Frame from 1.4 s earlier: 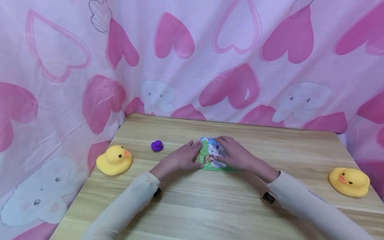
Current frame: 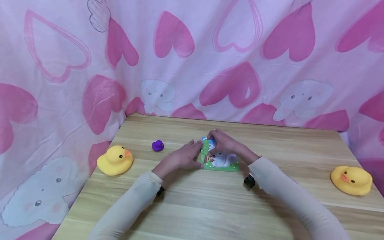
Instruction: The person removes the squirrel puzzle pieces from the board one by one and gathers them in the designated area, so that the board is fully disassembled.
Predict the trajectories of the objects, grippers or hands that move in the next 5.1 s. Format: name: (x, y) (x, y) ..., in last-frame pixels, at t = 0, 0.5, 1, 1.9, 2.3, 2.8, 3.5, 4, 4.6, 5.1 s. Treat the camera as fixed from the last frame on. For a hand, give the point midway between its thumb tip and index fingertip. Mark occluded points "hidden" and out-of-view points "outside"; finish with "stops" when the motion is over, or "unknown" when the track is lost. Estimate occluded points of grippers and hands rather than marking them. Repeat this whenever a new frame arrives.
puzzle piece with treetop and sky: (209, 145) (210, 145) (211, 143) (241, 142) (245, 146) stops
right hand: (209, 148) (209, 146) (211, 144) (243, 143) (247, 147) (229, 141) (219, 146) (218, 146) (220, 144) (220, 144)

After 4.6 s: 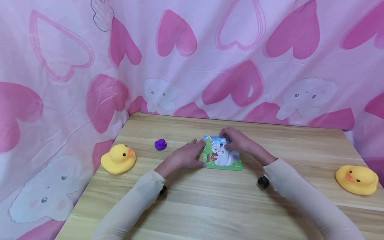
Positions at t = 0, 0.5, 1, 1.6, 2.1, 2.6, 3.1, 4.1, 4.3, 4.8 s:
blue sky puzzle piece: (221, 141) (221, 141) (248, 134) (262, 146) hidden hidden hidden hidden hidden (262, 147)
puzzle piece with small green trees: (233, 145) (233, 145) (233, 145) (233, 145) (233, 145) (233, 145) (234, 143) (245, 140) (257, 141) (278, 148)
right hand: (223, 143) (222, 143) (251, 136) (266, 147) (250, 143) (232, 147) (232, 146) (247, 140) (260, 142) (281, 150)

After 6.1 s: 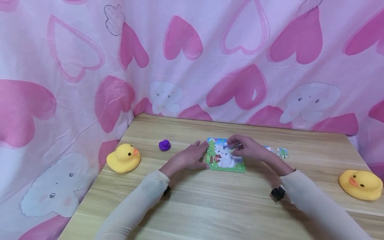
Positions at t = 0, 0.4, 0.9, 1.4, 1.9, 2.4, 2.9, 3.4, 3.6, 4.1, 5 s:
puzzle piece with tree and squirrel cheek: (216, 154) (216, 154) (216, 154) (216, 152) (216, 152) (215, 152) (217, 152) (240, 150) (248, 153) (253, 161) hidden
right hand: (231, 149) (220, 153) (218, 153) (217, 154) (215, 154) (215, 154) (215, 153) (239, 153) (249, 156) (253, 163) (230, 156)

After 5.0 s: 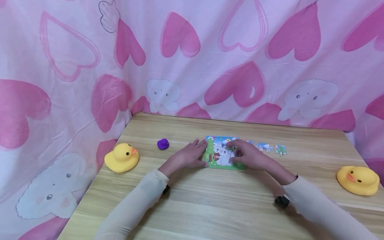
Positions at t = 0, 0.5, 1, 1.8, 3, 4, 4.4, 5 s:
puzzle piece with squirrel face and body: (224, 153) (224, 153) (225, 152) (225, 150) (267, 161) hidden hidden hidden
right hand: (229, 154) (226, 152) (226, 150) (227, 149) (269, 162) (237, 154) (234, 154) (234, 153)

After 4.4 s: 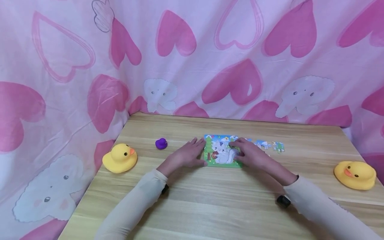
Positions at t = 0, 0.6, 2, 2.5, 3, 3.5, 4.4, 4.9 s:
puzzle piece with squirrel tail: (233, 151) (233, 151) (278, 156) (281, 161) stops
right hand: (232, 152) (232, 151) (280, 158) (283, 164) (267, 159) (222, 158) (213, 157) (213, 158)

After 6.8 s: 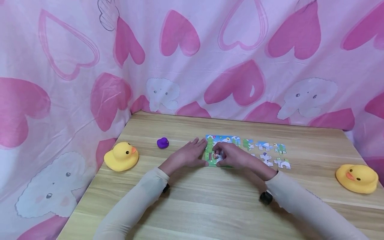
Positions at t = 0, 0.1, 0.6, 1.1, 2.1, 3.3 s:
puzzle piece with grass and acorn: (215, 158) (215, 158) (218, 158) (249, 169) (252, 179) (252, 179)
right hand: (215, 159) (215, 159) (220, 157) (252, 170) (234, 160) (226, 162)

